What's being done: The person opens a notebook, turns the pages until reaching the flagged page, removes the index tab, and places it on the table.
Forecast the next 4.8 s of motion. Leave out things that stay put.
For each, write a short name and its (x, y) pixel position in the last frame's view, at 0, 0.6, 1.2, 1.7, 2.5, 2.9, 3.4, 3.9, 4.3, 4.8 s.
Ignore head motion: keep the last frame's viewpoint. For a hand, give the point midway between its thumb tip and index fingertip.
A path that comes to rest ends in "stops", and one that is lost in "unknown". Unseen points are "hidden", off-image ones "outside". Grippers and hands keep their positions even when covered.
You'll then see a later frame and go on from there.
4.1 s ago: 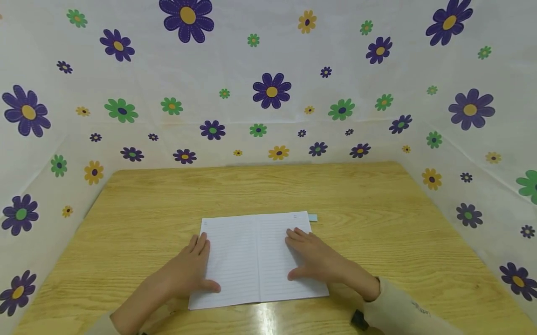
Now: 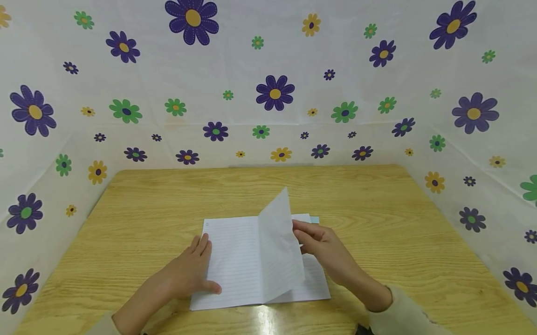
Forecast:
left hand: (220, 262) (220, 263) (213, 263) (212, 248) (207, 229) (211, 236) (228, 259) (230, 264) (221, 264) (221, 264)
right hand: (293, 226) (288, 231) (279, 233) (271, 237) (252, 245) (246, 251) (244, 259) (252, 265) (283, 257) (307, 251)

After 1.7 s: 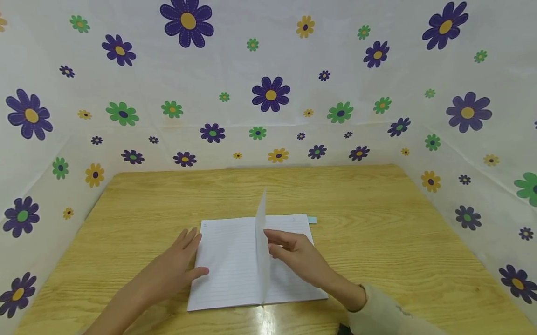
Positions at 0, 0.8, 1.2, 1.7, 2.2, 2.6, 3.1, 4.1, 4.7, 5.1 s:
left hand: (209, 249) (204, 230) (208, 237) (225, 260) (227, 265) (219, 265) (218, 265) unknown
right hand: (268, 237) (249, 246) (243, 252) (241, 260) (249, 265) (281, 258) (304, 251) (306, 256) (304, 248) (301, 241)

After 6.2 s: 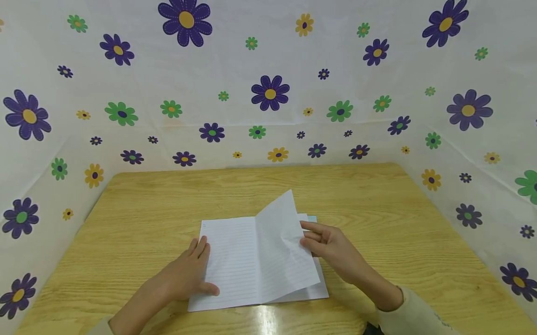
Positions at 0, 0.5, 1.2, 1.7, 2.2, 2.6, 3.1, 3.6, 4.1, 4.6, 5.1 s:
left hand: (218, 265) (218, 264) (218, 265) (214, 265) (211, 262) (206, 255) (199, 252) (194, 246) (199, 248) (222, 266) (225, 270)
right hand: (301, 229) (298, 225) (292, 230) (289, 231) (282, 233) (274, 235) (263, 240) (253, 250) (244, 260) (244, 262) (247, 263)

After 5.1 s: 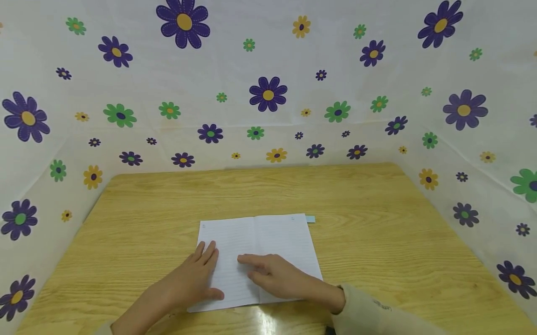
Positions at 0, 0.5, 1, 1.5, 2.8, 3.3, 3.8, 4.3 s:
left hand: (224, 270) (218, 269) (213, 269) unknown
right hand: (245, 263) (279, 261) (303, 253) (301, 253) (304, 231) (297, 238) (296, 228) (286, 229)

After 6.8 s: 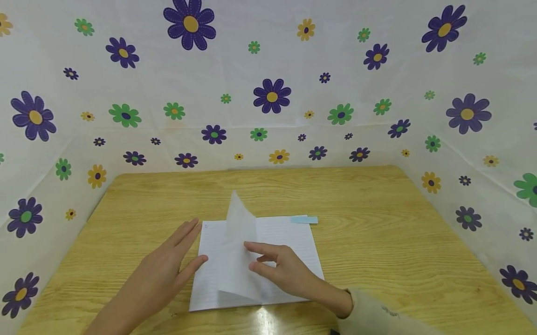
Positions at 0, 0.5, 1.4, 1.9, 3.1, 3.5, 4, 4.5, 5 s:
left hand: (208, 239) (214, 248) (225, 272) (223, 271) unknown
right hand: (249, 252) (242, 260) (247, 260) (266, 254) (319, 225) (319, 221) (313, 220) stops

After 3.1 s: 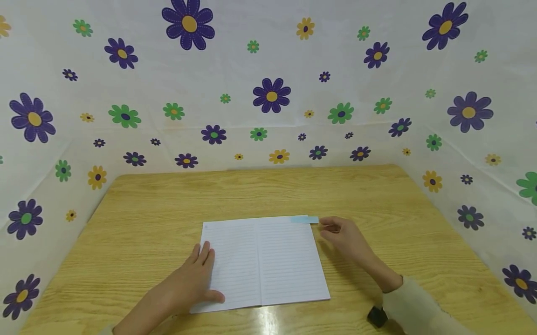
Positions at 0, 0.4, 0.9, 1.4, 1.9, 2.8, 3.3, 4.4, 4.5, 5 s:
light blue index tab: (305, 220) (305, 220) (305, 219) (305, 219) (305, 218) (303, 217) (303, 215) (316, 208) (319, 207) (331, 207)
right hand: (320, 225) (319, 221) (314, 220) (314, 220) (313, 218) (313, 214) (313, 213) (325, 209) (328, 209) (339, 208)

